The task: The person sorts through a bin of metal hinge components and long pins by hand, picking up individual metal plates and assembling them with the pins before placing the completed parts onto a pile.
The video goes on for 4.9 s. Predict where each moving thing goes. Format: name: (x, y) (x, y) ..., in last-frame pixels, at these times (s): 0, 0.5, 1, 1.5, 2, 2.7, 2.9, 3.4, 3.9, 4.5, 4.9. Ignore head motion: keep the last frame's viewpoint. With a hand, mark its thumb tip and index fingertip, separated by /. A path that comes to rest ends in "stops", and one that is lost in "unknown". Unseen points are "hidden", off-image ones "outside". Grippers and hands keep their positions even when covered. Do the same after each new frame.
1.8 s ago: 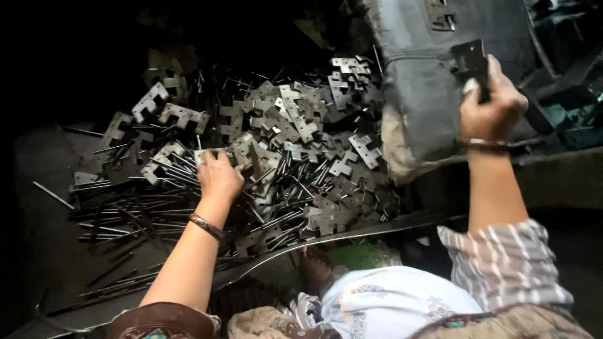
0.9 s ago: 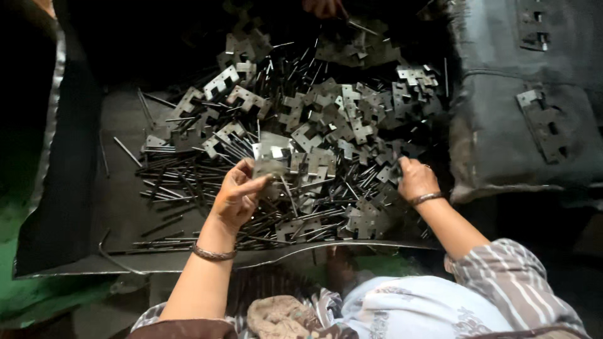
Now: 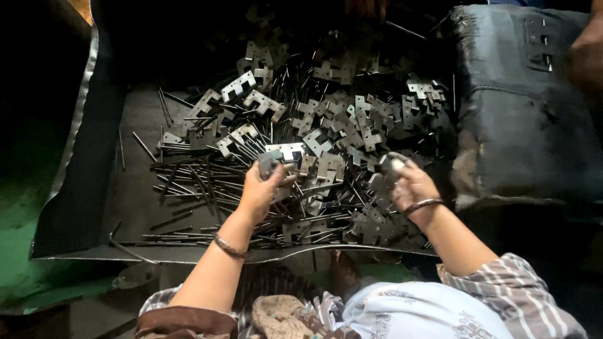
metal hinge leaf with pin: (270, 165) (258, 188) (188, 194) (278, 214) (372, 170) (548, 130) (548, 130) (548, 130) (548, 130) hidden hidden
notched metal hinge leaf: (390, 169) (322, 172) (332, 159) (345, 175) (378, 164) (554, 129) (554, 129) (554, 129) hidden hidden hidden
metal hinge leaf with pin: hidden hidden hidden hidden hidden (285, 164) (252, 153) (260, 175) (293, 171) (335, 167) (401, 162)
notched metal hinge leaf: hidden hidden hidden hidden hidden hidden hidden (399, 179) (388, 168) (347, 179) (411, 157)
left hand: (283, 165)/(281, 160) (268, 194)/(273, 185) (217, 211)/(212, 164) (269, 178)/(292, 181) (311, 149)/(306, 155) (293, 165)/(291, 155) (267, 159)/(267, 152) (258, 144)/(266, 124) (293, 179)/(298, 173) (336, 149)/(341, 152) (349, 150)/(338, 146)
right hand: (397, 165)/(391, 151) (334, 179)/(321, 158) (340, 177)/(334, 169) (346, 191)/(344, 167) (380, 178)/(380, 158) (404, 180)/(400, 167) (414, 194)/(416, 181) (418, 195)/(416, 180) (395, 181)/(393, 169) (351, 196)/(350, 159) (413, 171)/(411, 140)

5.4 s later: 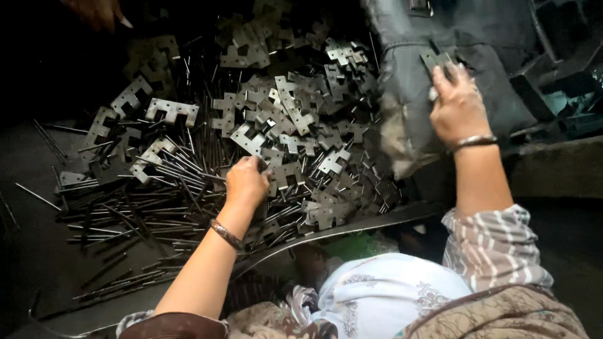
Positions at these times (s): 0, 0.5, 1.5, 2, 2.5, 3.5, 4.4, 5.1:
metal hinge leaf with pin: (435, 62) (446, 82) stops
notched metal hinge leaf: (447, 61) (455, 78) stops
metal hinge leaf with pin: hidden hidden (260, 191) (260, 184) (286, 174) (404, 19) (499, 95) hidden
notched metal hinge leaf: hidden hidden (340, 181) (350, 167) (296, 175) (414, 18) (504, 93) hidden
left hand: (266, 174)/(261, 163) (275, 191)/(266, 173) (275, 209)/(276, 204) (276, 197)/(274, 192) (269, 161)/(305, 165) (264, 203)/(265, 170) (265, 194)/(272, 173) (227, 204)/(251, 206)
right hand: (442, 94)/(435, 64) (341, 178)/(330, 170) (337, 190)/(334, 176) (344, 183)/(340, 165) (310, 189)/(295, 162) (395, 55)/(402, 46) (301, 131)/(289, 120) (313, 131)/(301, 118)

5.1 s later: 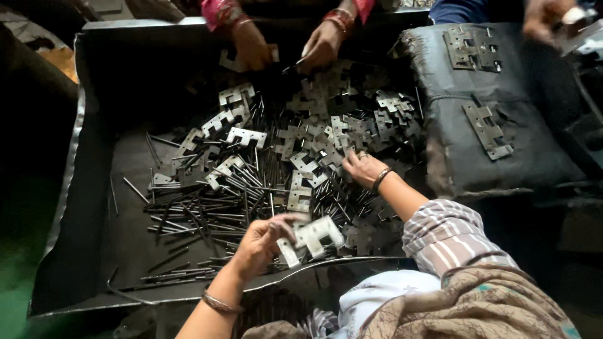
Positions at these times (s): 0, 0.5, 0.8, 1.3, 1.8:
metal hinge leaf with pin: (315, 236) (261, 182) (287, 204) (298, 210) (499, 113)
shiny metal hinge leaf: (347, 158) (358, 175) (354, 178) (316, 201) (505, 110)
left hand: (282, 220)/(302, 226) (269, 188)/(272, 178) (279, 208)/(284, 201) (276, 187)/(303, 183) (290, 196)/(280, 180)
right hand: (356, 169)/(346, 157) (385, 178)/(371, 167) (378, 187)/(368, 173) (333, 215)/(324, 193) (486, 131)/(488, 124)

